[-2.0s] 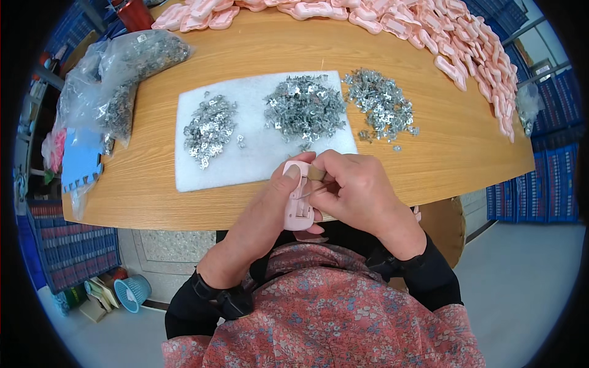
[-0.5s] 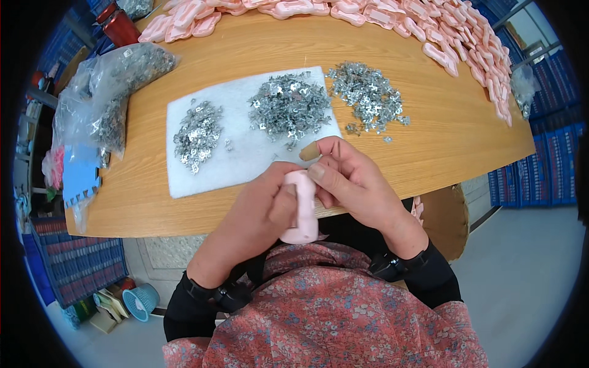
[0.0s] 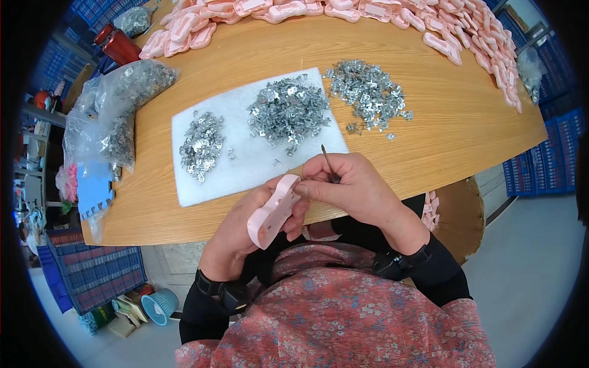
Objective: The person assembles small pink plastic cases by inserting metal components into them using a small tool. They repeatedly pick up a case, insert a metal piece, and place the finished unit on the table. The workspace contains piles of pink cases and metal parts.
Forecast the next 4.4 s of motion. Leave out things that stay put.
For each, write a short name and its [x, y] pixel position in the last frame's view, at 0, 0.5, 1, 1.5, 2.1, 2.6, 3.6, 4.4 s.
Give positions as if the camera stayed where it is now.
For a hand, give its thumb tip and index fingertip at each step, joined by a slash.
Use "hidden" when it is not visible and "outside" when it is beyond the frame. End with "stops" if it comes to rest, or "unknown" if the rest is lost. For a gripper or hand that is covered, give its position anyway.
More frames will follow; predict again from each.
pink plastic case: [273, 211] [280, 205] [318, 229] [376, 226] [383, 199] [386, 198] [395, 209] [420, 216]
small screwdriver: [330, 168] [343, 172] [380, 201] [417, 205] [412, 197] [413, 199] [427, 200] [448, 208]
left hand: [286, 188]/[308, 185] [279, 171]/[322, 187] [328, 198]/[359, 224] [388, 225]/[384, 205] [389, 187]/[389, 177] [393, 189]/[392, 180] [400, 196]/[398, 189] [415, 177]/[405, 181]
right hand: [299, 188]/[294, 178] [315, 191]/[309, 179] [358, 222]/[345, 207] [402, 212]/[397, 210] [413, 205]/[416, 193] [415, 206]/[420, 201] [419, 207]/[409, 205] [440, 217]/[432, 212]

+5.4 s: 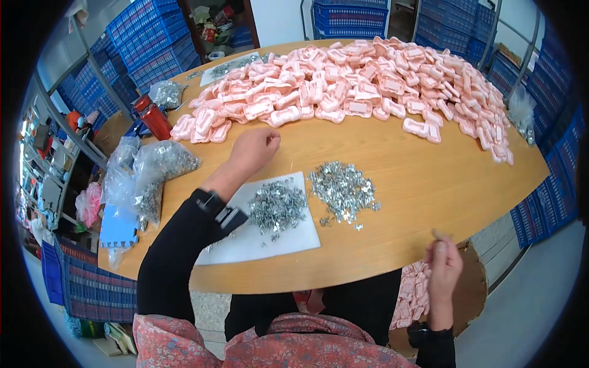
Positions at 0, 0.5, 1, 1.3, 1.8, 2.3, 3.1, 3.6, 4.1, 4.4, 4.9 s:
pink plastic case: [284, 116] [285, 116] [235, 178] [225, 240] [226, 263] [241, 254] [258, 253] [265, 258] [276, 264] [279, 265] [278, 268]
small screwdriver: [411, 246] [406, 228] [371, 235] [327, 237] [287, 238] [304, 224] [298, 249] [293, 247] [282, 249] [291, 247] [293, 246]
small metal contact plate: hidden hidden hidden hidden [277, 238] [286, 236] [275, 248] [272, 247] [272, 249] [275, 251] [276, 254]
left hand: [278, 139]/[274, 138] [297, 122]/[289, 108] [246, 187]/[246, 162] [225, 249]/[236, 211] [230, 259]/[238, 239] [251, 251]/[259, 230] [271, 249]/[276, 227] [251, 229]/[281, 230] [265, 235]/[293, 242] stops
right hand: [440, 244]/[434, 237] [399, 230]/[392, 224] [355, 233]/[358, 223] [312, 240]/[312, 230] [284, 245]/[285, 237] [290, 235]/[293, 236] [283, 254]/[290, 250] [280, 250]/[284, 245] [283, 252]/[286, 248] [286, 252]/[292, 248] [282, 255]/[284, 251]

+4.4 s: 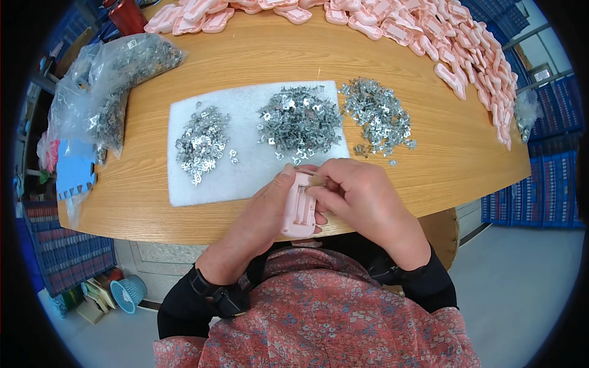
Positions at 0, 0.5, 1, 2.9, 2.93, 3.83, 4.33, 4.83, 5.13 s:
pink plastic case: [300, 205] [299, 209] [305, 212] [338, 232] [335, 232] [308, 200] [297, 224] [265, 194] [277, 184]
small screwdriver: [324, 182] [326, 182] [331, 173] hidden hidden [374, 178] [345, 173] [329, 169] [330, 187]
small metal contact plate: hidden hidden hidden hidden hidden hidden hidden [305, 165] [303, 189]
left hand: [285, 165]/[318, 173] [286, 165]/[315, 169] [291, 170]/[317, 171] [343, 216]/[354, 200] [349, 220]/[357, 208] [319, 190]/[331, 173] [308, 231]/[322, 205] [286, 195]/[283, 161] [299, 184]/[293, 148]
right hand: [319, 190]/[325, 184] [313, 193]/[311, 186] [316, 189]/[316, 189] [352, 233]/[355, 215] [351, 233]/[353, 216] [362, 180]/[369, 171] [331, 173]/[331, 162] [312, 174]/[312, 163] [315, 188]/[313, 176]

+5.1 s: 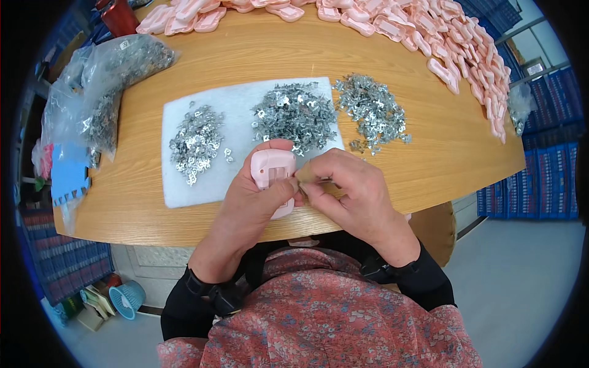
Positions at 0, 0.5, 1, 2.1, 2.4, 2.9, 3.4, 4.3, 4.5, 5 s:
pink plastic case: [273, 182] [284, 187] [291, 200] [312, 207] [282, 202] [283, 203] [283, 210] [213, 227] [208, 220] [234, 206]
small screwdriver: [327, 183] [340, 160] [329, 170] [335, 180] [347, 174] [337, 175] [335, 176] [236, 159] [232, 157] [272, 175]
small metal contact plate: [300, 186] [315, 185] [307, 182] hidden hidden hidden hidden hidden hidden hidden
small metal contact plate: hidden hidden hidden hidden hidden hidden hidden [209, 158] [207, 159] [238, 194]
left hand: [295, 181]/[288, 145] [307, 188]/[300, 155] [279, 164]/[314, 180] [308, 192]/[313, 175] [288, 178]/[314, 179] [285, 178]/[316, 182] [286, 182]/[314, 192] [203, 225]/[214, 202] [200, 210]/[212, 187] [205, 175]/[240, 159]
right hand: [312, 185]/[310, 172] [321, 186]/[321, 170] [313, 185]/[316, 169] [326, 186]/[324, 176] [330, 184]/[329, 167] [314, 193]/[315, 173] [310, 189]/[320, 186] [243, 164]/[242, 154] [242, 162]/[240, 153] [251, 192]/[262, 183]

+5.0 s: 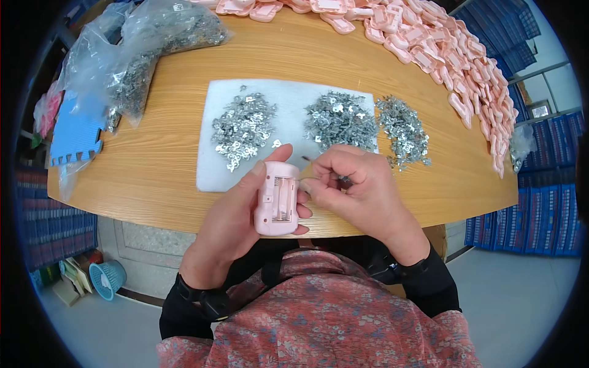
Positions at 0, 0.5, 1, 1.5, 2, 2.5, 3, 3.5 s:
pink plastic case: [278, 198] [300, 199] [313, 207] [292, 202] [300, 215] [318, 214] [412, 245] hidden
small screwdriver: [330, 173] [327, 188] [348, 174] [355, 181] [350, 190] [369, 189] hidden hidden
left hand: [258, 162]/[288, 152] [292, 162]/[311, 159] [311, 192]/[315, 168] [300, 186]/[318, 182] [306, 195]/[322, 207] [315, 182]/[351, 203] [419, 225]/[410, 232] [370, 76]/[359, 71]
right hand: [308, 185]/[318, 179] [327, 191]/[331, 177] [330, 188]/[327, 179] [334, 194]/[331, 178] [333, 199]/[335, 190] [357, 203]/[352, 191] [429, 245]/[426, 235] [455, 231]/[453, 231]

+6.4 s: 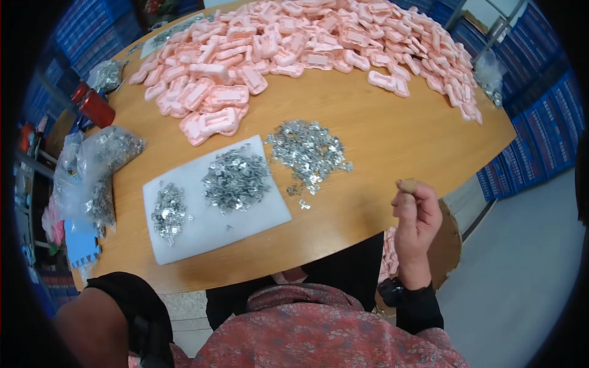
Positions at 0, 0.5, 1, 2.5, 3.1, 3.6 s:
right hand: [401, 196]/[400, 186] [380, 188]/[376, 185] [378, 189]/[371, 188] unknown

